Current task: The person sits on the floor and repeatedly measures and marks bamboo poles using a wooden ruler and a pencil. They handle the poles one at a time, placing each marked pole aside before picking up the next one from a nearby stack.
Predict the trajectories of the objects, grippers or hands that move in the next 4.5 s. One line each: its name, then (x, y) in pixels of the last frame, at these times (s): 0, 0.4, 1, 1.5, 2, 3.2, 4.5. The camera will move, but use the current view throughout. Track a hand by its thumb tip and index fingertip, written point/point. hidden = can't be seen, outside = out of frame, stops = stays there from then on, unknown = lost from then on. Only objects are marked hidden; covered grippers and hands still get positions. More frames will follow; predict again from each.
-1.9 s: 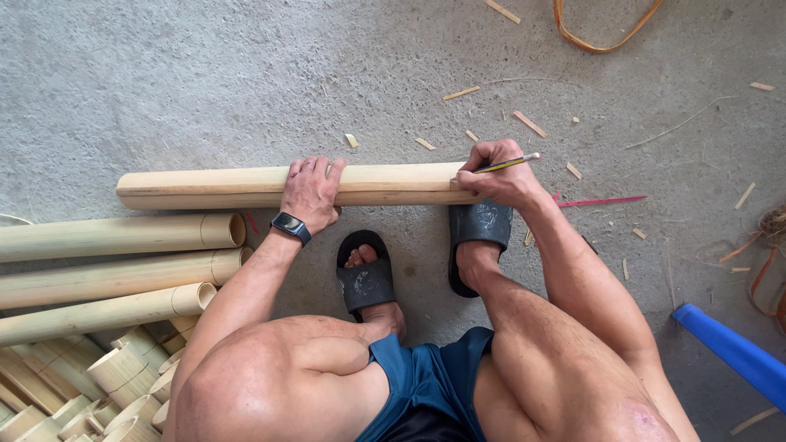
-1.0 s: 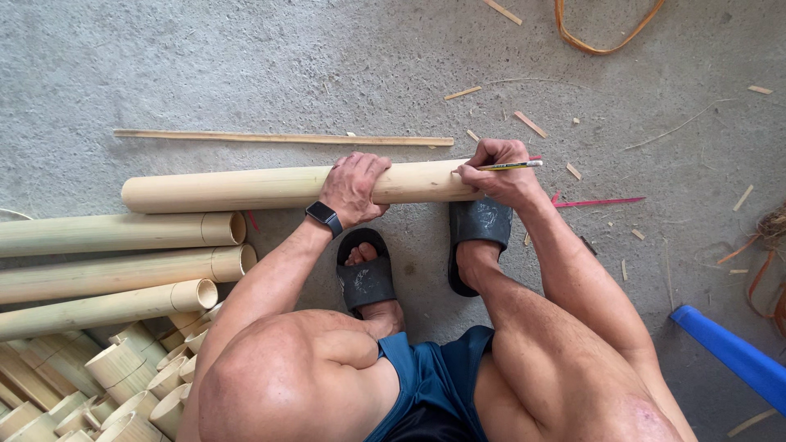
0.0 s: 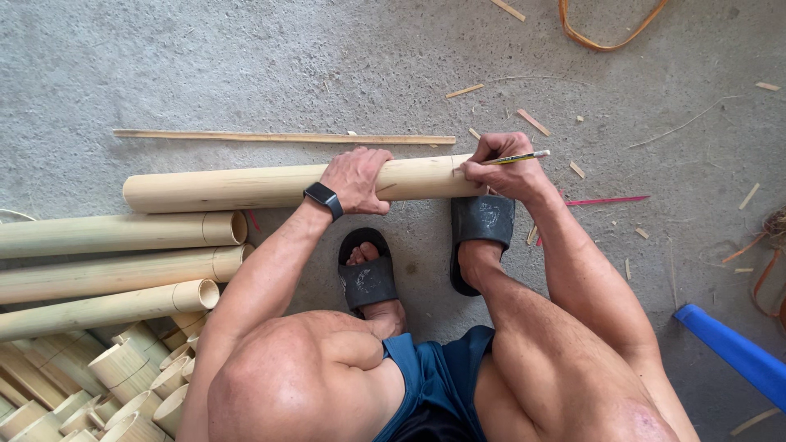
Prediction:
pale bamboo pole: (306, 184) (307, 186) (311, 182) (312, 183) (313, 183) (305, 179) outside
yellow and black pencil: (504, 161) (501, 162) (505, 155) (503, 157) (503, 155) (503, 158) (543, 184)
left hand: (383, 199)/(385, 160) (384, 207)/(385, 162) (390, 202)/(389, 153) (390, 202)/(386, 153) (388, 201)/(385, 155) (390, 198)/(391, 155) (163, 223)/(163, 167)
right hand: (464, 167)/(475, 170) (463, 172)/(473, 175) (465, 163)/(474, 165) (463, 163)/(472, 166) (461, 159)/(472, 162) (463, 170)/(473, 171) (500, 176)/(509, 184)

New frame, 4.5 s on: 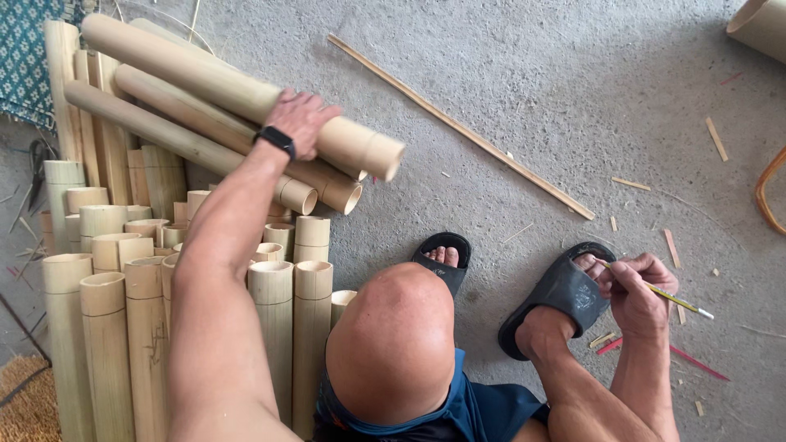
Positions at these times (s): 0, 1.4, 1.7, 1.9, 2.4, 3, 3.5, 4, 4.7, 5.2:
pale bamboo pole: (243, 95) (244, 151) stops
tan bamboo pole: (764, 27) hidden (769, 135) outside (574, 239) (576, 256) (533, 197) (533, 186) (529, 190) (553, 202)
thin wooden ruler strip: (461, 128) (461, 128) (461, 128) (461, 128) (461, 128) (459, 135) (550, 158) (553, 168) (523, 170) (521, 185)
yellow and black pencil: (661, 292) (676, 289) (696, 245) (701, 247) (628, 219) (553, 191) (658, 236) (688, 279) (655, 268) (604, 231)
orange strap loop: (764, 190) (764, 190) (764, 190) (767, 210) outside hidden hidden hidden hidden hidden
right hand: (619, 266)/(625, 276) (669, 276)/(685, 262) (677, 244)/(745, 234) (694, 239)/(694, 235) outside (557, 206)/(561, 195) (664, 248)/(663, 238) (676, 282)/(675, 263) (665, 275)/(651, 252) (605, 236)/(608, 221)

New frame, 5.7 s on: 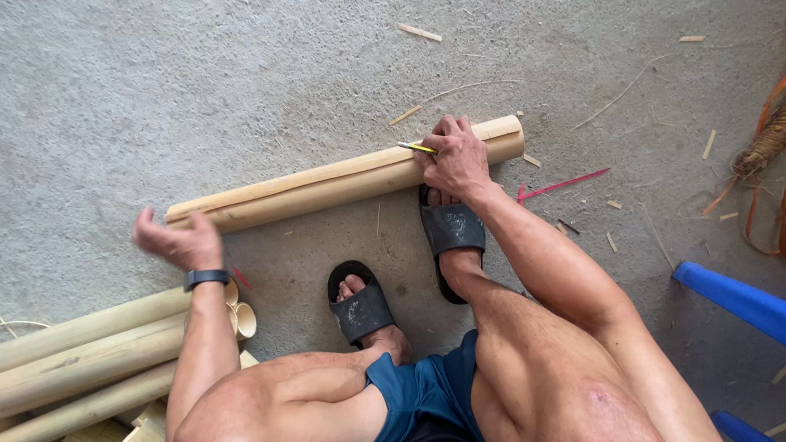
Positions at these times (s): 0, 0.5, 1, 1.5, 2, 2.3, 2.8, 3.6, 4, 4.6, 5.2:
tan bamboo pole: (348, 182) (338, 185) (282, 214) (279, 214) (276, 215) (280, 223) (283, 224) stops
thin wooden ruler strip: (338, 173) (322, 178) (265, 213) (263, 213) (265, 187) (264, 163) stops
yellow and black pencil: (419, 149) (445, 149) (461, 175) (458, 175) (458, 183) (457, 179) (454, 172) (454, 168) stops
left hand: (199, 210)/(166, 203) (339, 204)/(333, 158) (285, 234)/(282, 190) (286, 234)/(281, 190) (309, 198)/(294, 176) (346, 222)/(346, 187) (349, 225)/(345, 188) (356, 229)/(349, 192) (360, 227)/(355, 193) (360, 226)/(352, 187) (363, 225)/(352, 183)
right hand: (418, 158)/(421, 150) (439, 146)/(436, 142) (428, 186)/(429, 183) (423, 184)/(433, 184) stops

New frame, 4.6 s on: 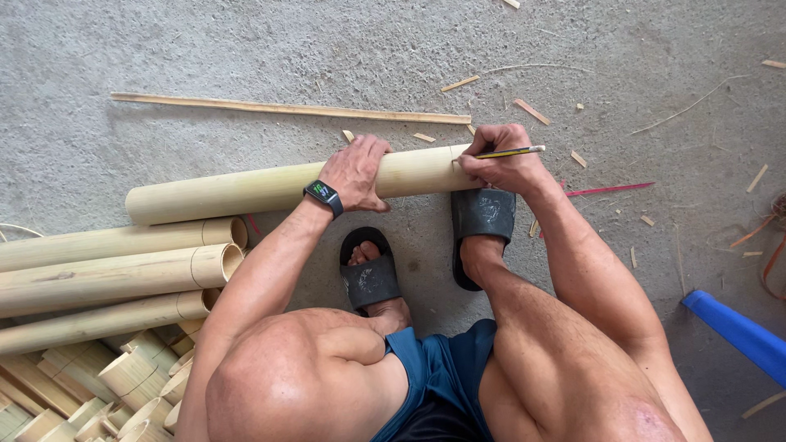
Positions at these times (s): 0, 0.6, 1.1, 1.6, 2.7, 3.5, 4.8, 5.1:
tan bamboo pole: (307, 185) (307, 185) (306, 185) (305, 186) (187, 210) (4, 431) (67, 408) (67, 408)
thin wooden ruler strip: (292, 109) (292, 109) (292, 109) (292, 109) (292, 109) (287, 125) (231, 149) (174, 147)
yellow and black pencil: (501, 153) (501, 152) (501, 151) (500, 152) (543, 159) (450, 160) (383, 157) (284, 113)
left hand: (382, 198)/(382, 154) (385, 197)/(383, 150) (387, 194)/(383, 151) (388, 192)/(384, 155) (312, 200)/(324, 150) (123, 377)/(112, 337) (272, 158)/(276, 155) (262, 178)/(249, 171)
right hand: (462, 161)/(470, 163) (462, 162)/(471, 164) (463, 161)/(473, 163) (462, 162)/(471, 163) (508, 140)/(500, 156) (459, 168)/(452, 149) (387, 182)/(381, 171) (298, 140)/(292, 134)

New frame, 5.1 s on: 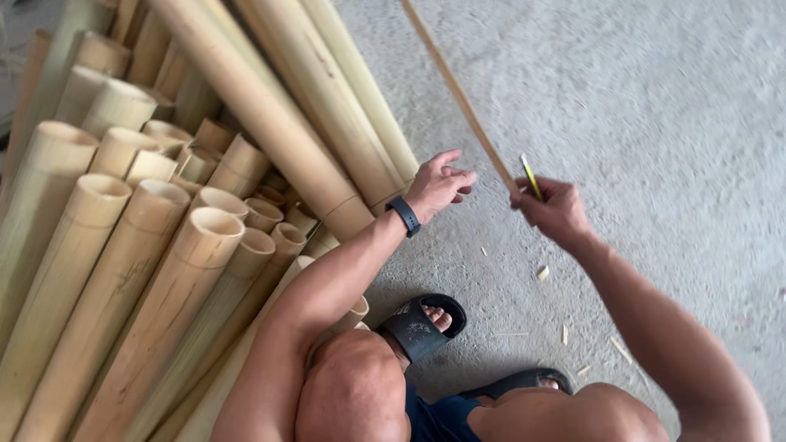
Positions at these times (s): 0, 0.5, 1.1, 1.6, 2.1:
thin wooden ruler strip: (448, 80) (391, 26) (314, 31) (295, 58) (261, 41)
yellow and black pencil: (532, 179) (465, 85) (395, 109) (392, 153) (343, 139)
left hand: (471, 176)/(458, 154) (439, 142)/(430, 132) (347, 107)/(353, 90) (361, 166)/(372, 147) (324, 147)/(337, 132)
right hand: (514, 196)/(511, 187) (450, 112)/(450, 112) (389, 148)/(383, 135) (390, 198)/(374, 173) (338, 165)/(335, 171)

